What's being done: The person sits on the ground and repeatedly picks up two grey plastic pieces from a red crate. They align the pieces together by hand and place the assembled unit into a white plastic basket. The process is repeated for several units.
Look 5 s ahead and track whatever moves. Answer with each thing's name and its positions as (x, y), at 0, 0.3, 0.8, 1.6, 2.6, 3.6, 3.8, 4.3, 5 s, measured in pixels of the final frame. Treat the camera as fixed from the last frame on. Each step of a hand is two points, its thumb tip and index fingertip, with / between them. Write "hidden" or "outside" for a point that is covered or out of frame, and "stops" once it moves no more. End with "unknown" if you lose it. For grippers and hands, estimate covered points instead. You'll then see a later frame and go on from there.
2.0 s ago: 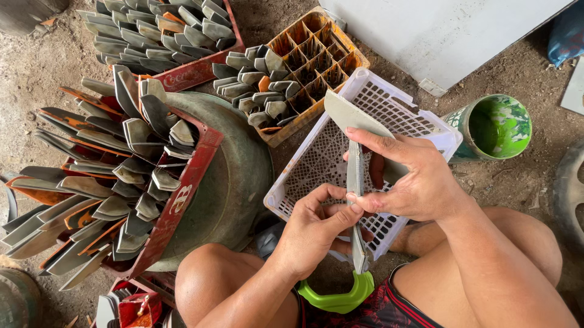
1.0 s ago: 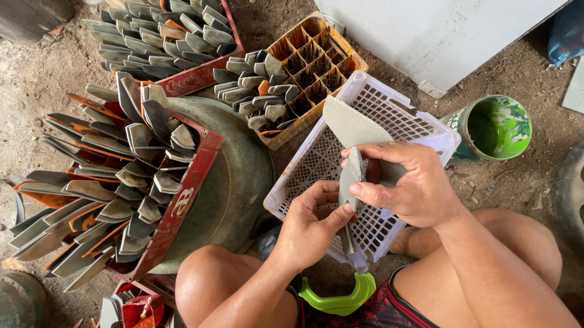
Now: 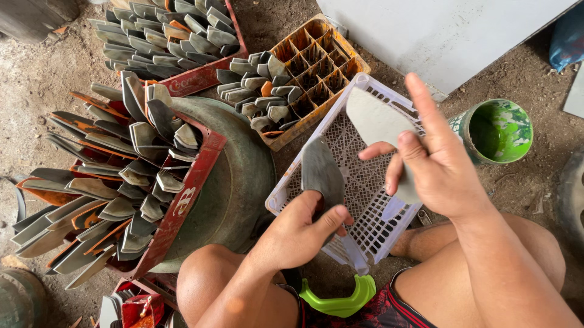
dark grey curved plastic piece: (322, 178) (319, 177) (326, 172) (343, 184) (349, 195) (353, 191) (354, 190) (355, 184) (330, 170)
light grey curved plastic piece: (388, 132) (390, 147) (365, 171) (350, 184) (355, 195) (358, 192) (359, 190) (359, 184) (334, 170)
left hand: (342, 209)/(338, 216) (322, 208)/(345, 187) (336, 184)/(353, 179) (344, 195)/(347, 177) (355, 207)/(356, 190) (355, 206)/(358, 187) (354, 209)/(359, 199) (359, 216)/(358, 190) (349, 201)/(352, 189)
right hand: (405, 137)/(409, 90) (405, 138)/(388, 137) (357, 179)/(359, 145) (344, 190)/(348, 160) (353, 200)/(347, 136) (362, 165)/(358, 135) (362, 164)/(361, 133) (358, 166)/(356, 135) (343, 241)/(328, 181)

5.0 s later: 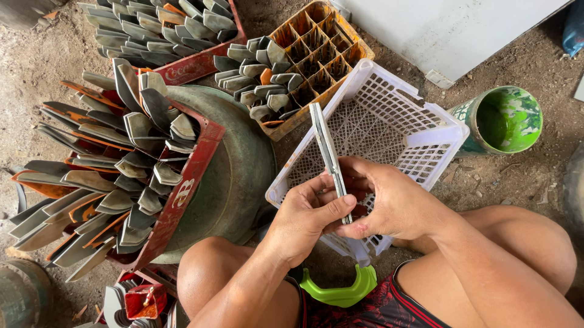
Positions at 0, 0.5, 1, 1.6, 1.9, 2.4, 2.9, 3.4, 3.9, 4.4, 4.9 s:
dark grey curved plastic piece: (328, 164) (358, 176) (356, 166) (367, 172) (367, 177) (342, 168) (359, 181) (346, 201) (354, 206) (347, 206) (343, 189)
light grey curved plastic piece: (333, 164) (364, 172) (359, 164) (368, 170) (365, 177) (342, 165) (362, 181) (350, 201) (358, 206) (352, 206) (348, 189)
left hand: (348, 197)/(352, 184) (360, 215)/(355, 203) (346, 200)/(341, 188) (358, 216)/(350, 185) (363, 224)/(362, 196) (320, 173)/(332, 187) (361, 209)/(361, 188) (358, 208)/(363, 200) (365, 218)/(367, 211) (363, 218)/(377, 209) (358, 231)/(349, 235)
right hand: (343, 238)/(327, 175) (367, 172)/(359, 163) (357, 164)/(362, 165) (377, 164)/(359, 126) (368, 165)/(355, 141) (374, 136)/(369, 144) (368, 157)/(353, 134) (342, 197)/(326, 143) (352, 208)/(348, 144) (354, 155)/(340, 161) (342, 174)/(338, 158)

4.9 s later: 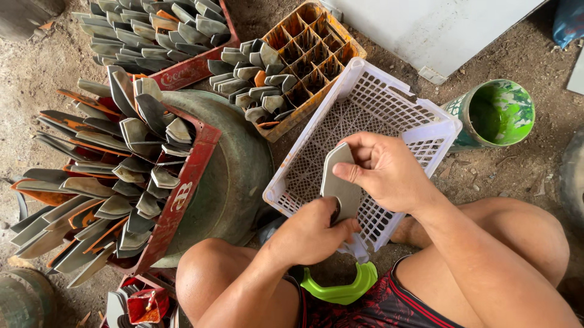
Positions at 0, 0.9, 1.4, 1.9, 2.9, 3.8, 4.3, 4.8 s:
dark grey curved plastic piece: (339, 185) (378, 157) (351, 178) (318, 193) (251, 207) stops
light grey curved plastic piece: (343, 185) (381, 159) (352, 178) (319, 194) (251, 207) stops
dark and light grey pair of curved plastic pieces: hidden hidden hidden hidden hidden (132, 256) (127, 254) (103, 270)
left hand: (354, 226)/(345, 231) (327, 188)/(324, 178) (319, 210)/(292, 196) (298, 198)/(274, 187) (85, 283)/(78, 279) (158, 259)/(109, 250) (147, 258)/(109, 250) (126, 268)/(81, 266)
right hand: (337, 170)/(333, 154) (398, 137)/(399, 126) (365, 144)/(367, 139) (326, 163)/(328, 161) (330, 185)/(337, 171) (163, 245)/(132, 230) (151, 247)/(123, 236) (149, 246)/(121, 240)

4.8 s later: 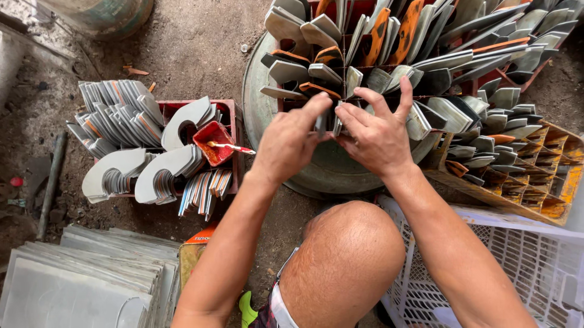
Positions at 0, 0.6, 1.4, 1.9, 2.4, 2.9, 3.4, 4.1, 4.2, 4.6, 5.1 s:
dark and light grey pair of curved plastic pieces: (321, 118) (289, 136) (545, 110) (540, 269) (558, 304) (565, 304) (560, 301) (564, 301) (561, 298) (570, 313) outside
greenish grey curved plastic piece: (339, 120) (341, 126) (564, 179) (582, 311) outside outside outside outside outside outside outside
left hand: (324, 136)/(326, 98) (296, 153)/(288, 113) (512, 160)/(543, 83) (557, 241)/(550, 252) (546, 288)/(559, 279) (554, 293)/(568, 279) (552, 269)/(557, 277) (561, 312)/(560, 291) (555, 320)/(562, 289) (542, 317)/(566, 308) outside/(557, 292)
right hand: (336, 137)/(340, 110) (329, 140)/(336, 116) outside outside outside outside outside outside outside outside outside

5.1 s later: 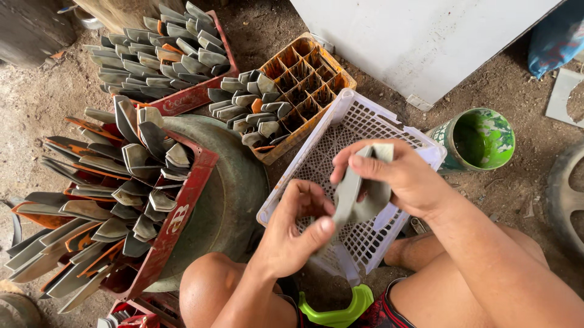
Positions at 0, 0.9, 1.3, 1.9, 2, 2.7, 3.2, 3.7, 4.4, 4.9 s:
dark and light grey pair of curved plastic pieces: (348, 193) (348, 183) (341, 194) (340, 210) (334, 202) (330, 198) (335, 202) (332, 204) (331, 201) (340, 211)
greenish grey curved plastic piece: (378, 185) (372, 179) (363, 178) (359, 177) (357, 175) (360, 172) (359, 168) (359, 175) stops
left hand: (334, 232)/(326, 200) (347, 218)/(353, 208) (344, 214)/(351, 217) (342, 213)/(352, 210) (338, 211)/(349, 208) (334, 210)/(333, 207) (335, 205)/(346, 204) (333, 207)/(350, 208) (333, 208)/(342, 200) (344, 219)/(350, 209)
right hand: (354, 160)/(337, 160) (347, 199)/(339, 144) (334, 197)/(336, 133) (332, 204)/(320, 148) (329, 204)/(318, 145) (341, 197)/(322, 152) (335, 179)/(324, 164) (337, 177)/(330, 174) (333, 211)/(322, 147) (334, 203)/(325, 141)

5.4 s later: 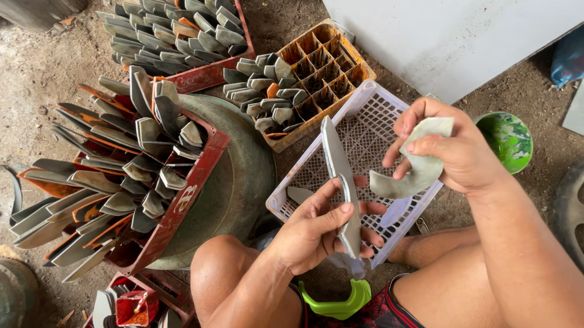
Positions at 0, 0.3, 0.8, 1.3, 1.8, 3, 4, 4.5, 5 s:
dark and light grey pair of curved plastic pieces: (341, 185) (331, 177) (337, 188) (330, 181) (339, 176) (345, 172) (353, 177) (359, 189) (354, 195)
greenish grey curved plastic piece: (422, 166) (408, 163) (385, 186) (388, 178) (393, 165) (352, 170) (358, 177) (364, 189) (358, 196)
left hand: (349, 203)/(363, 180) (341, 195)/(346, 174) (338, 193)/(359, 193) (332, 187)/(348, 179) (331, 186)/(327, 184) (351, 201)/(338, 188) (353, 197)/(348, 175) (360, 209)/(360, 183) (360, 212)/(361, 184)
right hand: (406, 143)/(405, 134) (397, 139)/(386, 119) (370, 183)/(356, 142) (378, 155)/(358, 138) (388, 140)/(370, 130) (363, 157)/(347, 135) (367, 163)/(370, 117) (363, 191)/(358, 117) (359, 192)/(348, 123)

